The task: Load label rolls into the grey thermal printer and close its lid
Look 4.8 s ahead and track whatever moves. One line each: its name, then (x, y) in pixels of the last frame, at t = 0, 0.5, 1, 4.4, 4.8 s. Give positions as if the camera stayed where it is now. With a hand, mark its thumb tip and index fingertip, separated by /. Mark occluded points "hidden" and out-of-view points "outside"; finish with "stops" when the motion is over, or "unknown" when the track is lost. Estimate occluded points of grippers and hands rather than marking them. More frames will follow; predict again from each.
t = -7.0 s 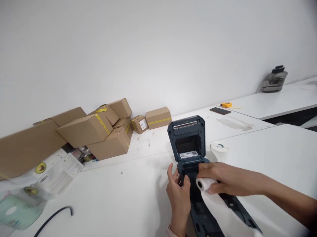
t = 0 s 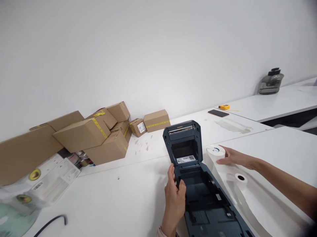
grey thermal printer with hinged lid: (198, 184) (196, 191) (196, 190) (213, 213) (215, 215)
large white label roll: (216, 156) (207, 188) (199, 193) hidden hidden
left hand: (180, 179)/(172, 165) (181, 180)/(172, 164) (181, 181)/(175, 167) (182, 226)/(178, 205) (179, 230)/(174, 201)
right hand: (217, 153)/(213, 153) (226, 209)/(200, 186) (201, 208)/(188, 188) outside/(224, 216) outside/(237, 199)

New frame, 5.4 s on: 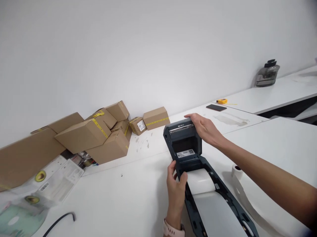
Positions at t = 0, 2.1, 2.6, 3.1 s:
small white paper roll with black core: (237, 172) (237, 172) (219, 178) (201, 183)
large white label roll: (200, 182) (208, 155) stops
right hand: (191, 114)/(184, 119) (210, 151)/(201, 149) unknown

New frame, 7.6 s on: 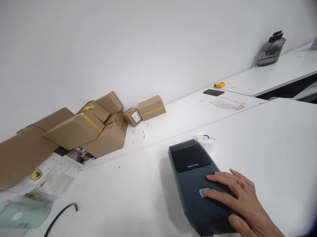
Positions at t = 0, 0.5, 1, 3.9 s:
grey thermal printer with hinged lid: (202, 186) (202, 186) (200, 176) (191, 163)
large white label roll: (206, 143) (206, 143) (206, 143) (204, 150)
right hand: (226, 216)/(207, 193) (218, 217)/(205, 194) (225, 168)/(216, 145) (206, 162)/(194, 149)

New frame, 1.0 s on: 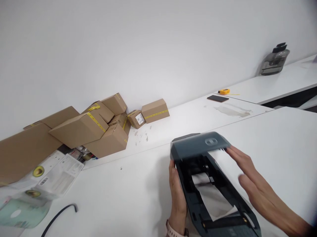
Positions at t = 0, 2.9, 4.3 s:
grey thermal printer with hinged lid: (208, 181) (198, 168) (197, 171)
large white label roll: (218, 157) (212, 155) (198, 175)
left hand: (173, 167)/(173, 158) (184, 165)/(174, 149) (182, 164)/(174, 151)
right hand: (235, 174)/(226, 149) (215, 166)/(201, 153) (190, 112)/(186, 109)

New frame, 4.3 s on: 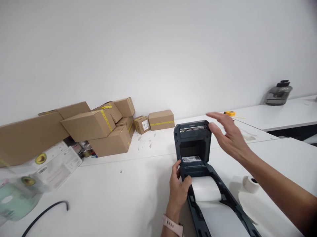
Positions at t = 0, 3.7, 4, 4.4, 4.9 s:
grey thermal printer with hinged lid: (204, 184) hidden hidden hidden (224, 196)

